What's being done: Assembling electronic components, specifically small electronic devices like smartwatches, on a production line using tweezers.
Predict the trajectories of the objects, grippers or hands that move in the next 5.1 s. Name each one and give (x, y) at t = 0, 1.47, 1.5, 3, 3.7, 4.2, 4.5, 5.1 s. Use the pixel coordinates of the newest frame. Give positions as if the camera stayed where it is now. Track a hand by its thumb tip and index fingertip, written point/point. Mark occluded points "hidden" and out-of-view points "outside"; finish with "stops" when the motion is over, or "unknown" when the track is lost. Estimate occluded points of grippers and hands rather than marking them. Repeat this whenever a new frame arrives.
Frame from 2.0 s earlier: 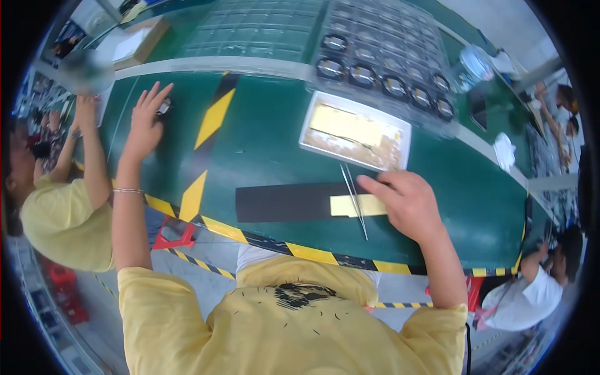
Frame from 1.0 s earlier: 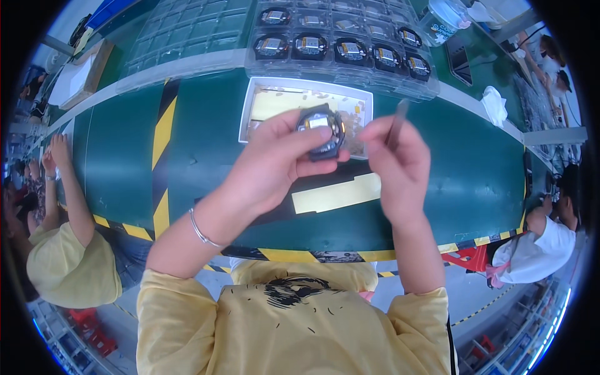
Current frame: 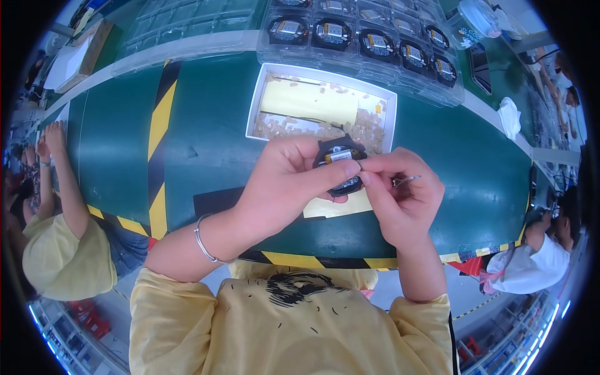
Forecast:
black smartwatch case: (340, 166) (332, 197) (333, 198) (339, 161) (340, 162) (337, 155) (323, 151) (326, 160)
metal tweezers: (403, 180) (421, 191) (421, 191) (431, 182) (429, 192) (408, 216) (392, 223) (371, 212)
left hand: (348, 163)/(348, 173) (338, 206)/(345, 185) (338, 206)/(345, 185) (336, 171)/(346, 129) (337, 173)/(349, 140) (333, 167)/(346, 132) (335, 145)/(344, 130) (330, 145)/(349, 136)
right hand: (366, 174)/(366, 163) (394, 190)/(402, 181) (393, 190)/(401, 182) (400, 189)/(424, 172) (389, 198)/(420, 184) (365, 206)/(393, 203) (365, 199)/(383, 210) (352, 195)/(358, 202)

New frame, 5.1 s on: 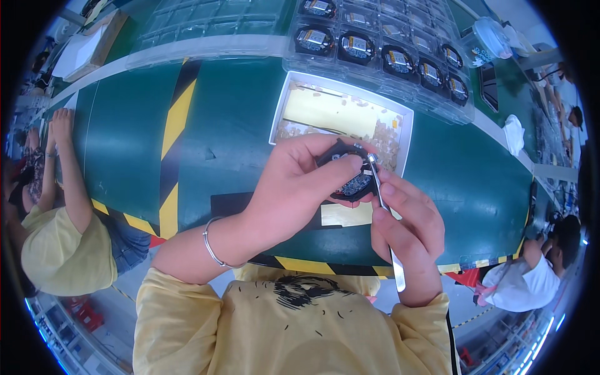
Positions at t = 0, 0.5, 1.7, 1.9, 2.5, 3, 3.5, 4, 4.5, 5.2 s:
black smartwatch case: (349, 172) (352, 174) (351, 168) (352, 169) (320, 107) (345, 17) (343, 18) (347, 22) (348, 14) (348, 14)
metal tweezers: (387, 223) (390, 229) (401, 216) (399, 221) (435, 216) (400, 186) (373, 164) (361, 161) (347, 190) (349, 184)
black strip with yellow sticker sheet: (316, 217) (316, 217) (316, 217) (316, 217) (316, 217) (316, 217) (316, 217) (316, 217) (316, 217) (314, 205)
left hand: (354, 159)/(370, 151) (355, 158)/(376, 156) (354, 159)/(373, 150) (352, 161)/(371, 152) (317, 96)/(329, 84) (342, 6)/(344, 0) (345, 8)/(331, 4) (347, 17)/(328, 14) (309, 178)/(312, 159) (312, 208)/(315, 181)
right hand: (369, 207)/(375, 213) (371, 212)/(379, 219) (382, 191)/(396, 204) (380, 194)/(389, 202) (405, 188)/(416, 189) (436, 159)/(424, 151) (382, 164)/(380, 149) (369, 161)/(370, 149) (357, 183)/(361, 172) (375, 185)/(368, 178)

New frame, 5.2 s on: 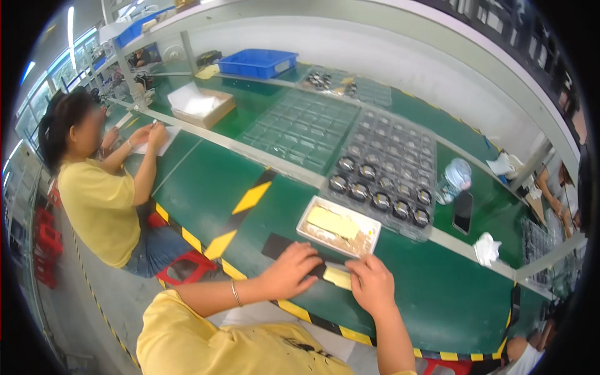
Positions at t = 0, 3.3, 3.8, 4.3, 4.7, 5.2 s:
black strip with yellow sticker sheet: (317, 268) hidden hidden hidden (316, 251) (316, 251)
left hand: (314, 279)/(321, 261) (198, 108)/(193, 102) (374, 122)/(392, 117) (329, 123)/(355, 122) (300, 101)/(329, 97) unknown

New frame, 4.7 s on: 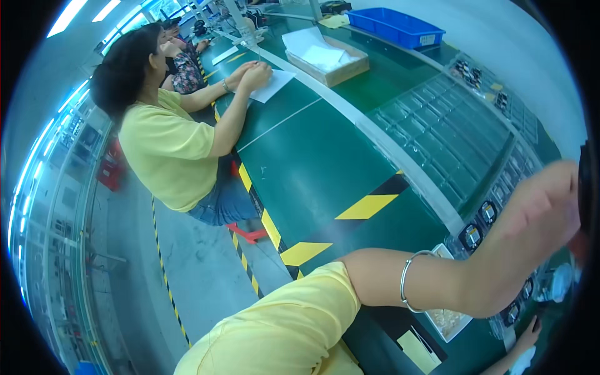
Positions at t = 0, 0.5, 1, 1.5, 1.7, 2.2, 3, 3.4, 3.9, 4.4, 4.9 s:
right hand: (535, 317)/(539, 319) (538, 314)/(543, 316) (540, 313)/(543, 315) (540, 305)/(543, 309) (541, 309)/(543, 314) (543, 306)/(543, 314) (540, 316)/(543, 317) (539, 316)/(542, 317) (544, 311)/(545, 315) unknown

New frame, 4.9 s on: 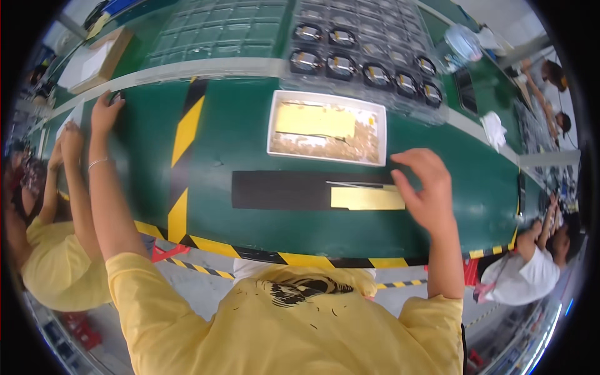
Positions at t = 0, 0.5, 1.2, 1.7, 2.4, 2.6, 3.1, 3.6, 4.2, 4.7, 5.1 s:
black smartwatch case: (115, 97) (158, 100) (336, 171) (336, 174) (338, 176) (339, 179) (341, 183) (342, 188) (347, 213) (344, 207) (346, 205)
metal tweezers: (361, 185) (380, 180) (387, 172) (387, 178) (381, 178) (377, 179) (378, 176) (395, 162) (441, 162) (419, 194) (425, 191)
left hand: (113, 107)/(105, 98) (160, 70)/(167, 76) (342, 166)/(350, 151) (344, 166)/(352, 154) (345, 167)/(353, 157) (349, 169)/(356, 161) (351, 172)/(360, 166) (354, 178)/(361, 173) (359, 212)/(366, 199) (349, 207)/(355, 187) (351, 203)/(359, 180)
right hand: (397, 173)/(397, 159) (378, 176)/(379, 172) (356, 182)/(359, 165) (359, 176)/(359, 169) (359, 177)/(360, 170) (359, 180)/(360, 174) (356, 186)/(360, 174) (371, 175)/(373, 168) (431, 160)/(417, 161) (397, 193)/(403, 186) (406, 189)/(411, 184)

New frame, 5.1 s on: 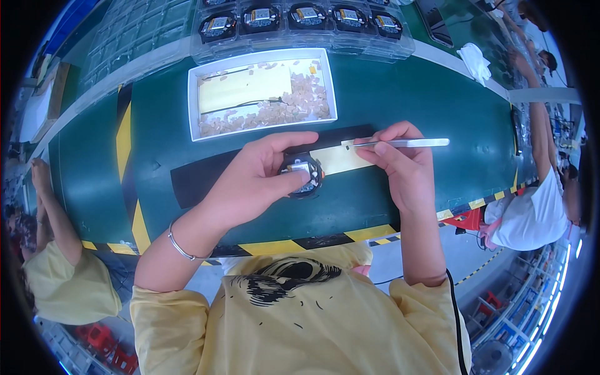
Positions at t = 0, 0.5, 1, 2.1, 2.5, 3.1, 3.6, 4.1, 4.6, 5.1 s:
black smartwatch case: (301, 175) (273, 137) (278, 145) (278, 139) (268, 143) (261, 144) (266, 144) (273, 142) stops
metal tweezers: (401, 143) (371, 128) (368, 148) (364, 164) (352, 178) (318, 186) (329, 183) (334, 181) (333, 186) (333, 178)
left hand: (306, 173)/(316, 143) (271, 140)/(284, 110) (280, 151)/(294, 119) (282, 145)/(291, 116) (275, 136)/(286, 113) (265, 126)/(284, 117) (267, 126)/(288, 117) (260, 121)/(294, 116) (260, 128)/(294, 118) (260, 129)/(291, 116)
right hand: (377, 143)/(382, 137) (337, 142)/(353, 122) (339, 162)/(360, 145) (325, 171)/(341, 157) (323, 173)/(343, 166) (297, 171)/(300, 172) (305, 174)/(308, 172) (309, 174)/(313, 172) (309, 176)/(315, 177) (308, 165)/(314, 165)

